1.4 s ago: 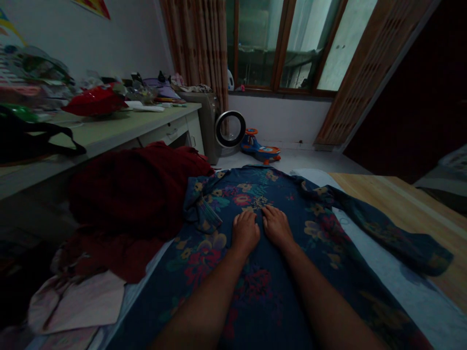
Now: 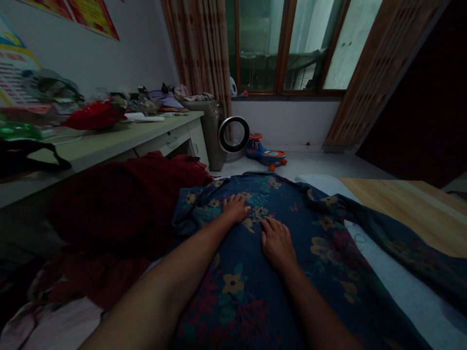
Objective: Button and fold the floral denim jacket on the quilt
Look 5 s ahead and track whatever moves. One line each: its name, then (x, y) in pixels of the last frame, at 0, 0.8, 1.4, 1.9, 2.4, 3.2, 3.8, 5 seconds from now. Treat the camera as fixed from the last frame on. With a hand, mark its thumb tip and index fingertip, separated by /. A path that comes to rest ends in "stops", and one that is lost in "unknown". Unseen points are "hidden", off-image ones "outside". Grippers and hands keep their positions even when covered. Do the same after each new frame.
left hand: (249, 206)/(246, 199) (238, 188)/(232, 184) (245, 187)/(239, 181) (258, 217)/(256, 208) (226, 223)/(226, 214) (229, 272)/(225, 245) (249, 292)/(245, 260) (272, 294)/(264, 261)
right hand: (264, 232)/(260, 221) (264, 232)/(260, 221) (264, 233)/(260, 221) (264, 232)/(261, 221) (263, 232)/(261, 221) (262, 233)/(261, 223) (258, 237)/(259, 225) (268, 241)/(262, 234)

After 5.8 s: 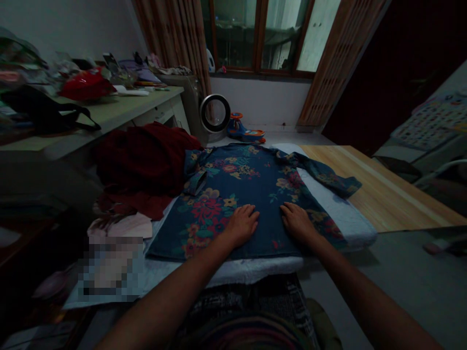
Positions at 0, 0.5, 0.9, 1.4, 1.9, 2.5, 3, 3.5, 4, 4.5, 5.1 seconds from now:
left hand: (256, 222)/(260, 213) (253, 243)/(258, 228) (249, 245)/(257, 240) (256, 263)/(258, 249) (257, 259)/(257, 253) (255, 254)/(255, 252) (255, 252)/(261, 242) (253, 231)/(255, 216) (253, 232)/(255, 216) (253, 232)/(254, 215) (199, 226)/(193, 212)
right hand: (283, 216)/(278, 207) (269, 232)/(264, 221) (284, 234)/(276, 227) (274, 242)/(264, 239) (265, 254)/(263, 252) (266, 249)/(263, 252) (292, 239)/(286, 230) (262, 231)/(259, 218) (285, 220)/(288, 210) (258, 211)/(255, 202) unknown

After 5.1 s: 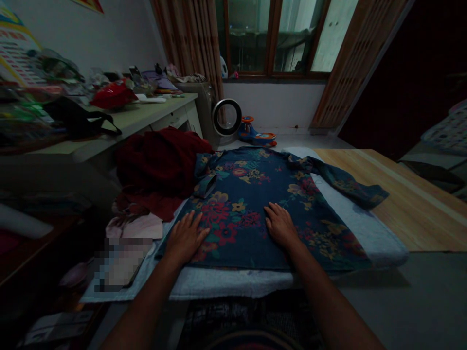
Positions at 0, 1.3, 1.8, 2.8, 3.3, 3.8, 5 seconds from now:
left hand: (207, 230)/(201, 215) (241, 211)/(236, 200) (244, 212)/(235, 199) (243, 212)/(235, 199) (263, 219)/(265, 208) (272, 224)/(270, 211) (281, 242)/(284, 233)

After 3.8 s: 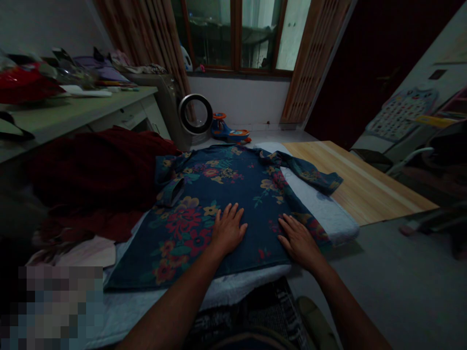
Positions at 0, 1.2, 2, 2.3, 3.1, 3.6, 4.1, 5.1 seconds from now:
left hand: (246, 223)/(244, 210) (256, 240)/(258, 230) (271, 259)/(271, 260) (270, 268)/(274, 264) (273, 250)/(276, 237) (272, 248)/(271, 227) (270, 248)/(270, 222) (271, 248)/(271, 229)
right hand: (280, 236)/(278, 221) (285, 241)/(280, 234) (291, 255)/(288, 257) (291, 258)/(289, 262) (302, 228)/(301, 215) (305, 223)/(307, 223) (281, 241)/(272, 232) (318, 185)/(320, 176)

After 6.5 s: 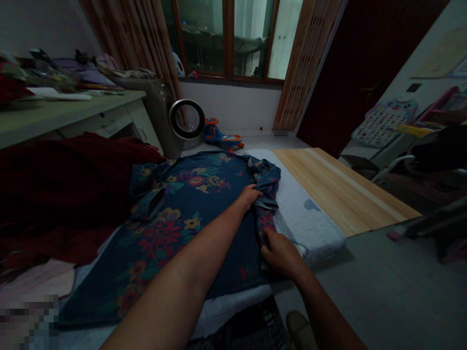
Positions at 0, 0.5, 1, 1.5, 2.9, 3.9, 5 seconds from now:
blue floral denim jacket: (212, 206) (207, 206) (206, 207) hidden (205, 213) (202, 208) (201, 204)
left hand: (265, 195)/(263, 187) (235, 193)/(236, 182) (230, 200)/(228, 188) unknown
right hand: (265, 245)/(262, 242) (235, 254)/(235, 249) (230, 273)/(227, 255) (263, 249)/(257, 231) (254, 261)/(247, 245) (241, 200)/(235, 199) (247, 192)/(243, 190)

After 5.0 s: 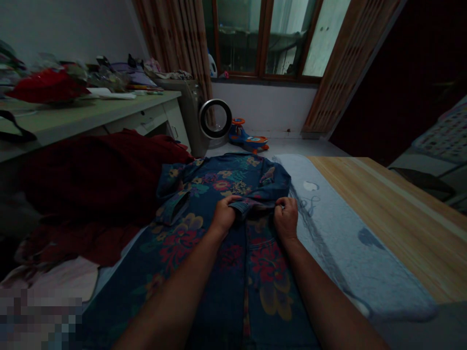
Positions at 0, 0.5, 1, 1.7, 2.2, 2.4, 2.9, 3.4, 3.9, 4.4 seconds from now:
left hand: (243, 203)/(243, 198) (199, 195)/(199, 189) unknown
right hand: (280, 207)/(276, 204) (265, 210)/(264, 199) (262, 210)/(261, 200) (259, 210)/(260, 198) (260, 200)/(260, 201) (261, 191)/(262, 191) (260, 192)/(259, 185) stops

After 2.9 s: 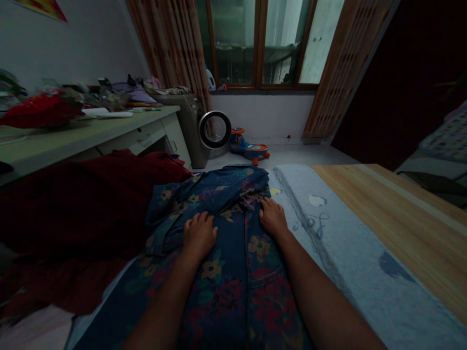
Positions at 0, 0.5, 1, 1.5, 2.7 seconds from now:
left hand: (215, 227)/(216, 220) (243, 186)/(241, 184) (235, 189)/(234, 184) (260, 169)/(260, 172) (260, 168)/(258, 172)

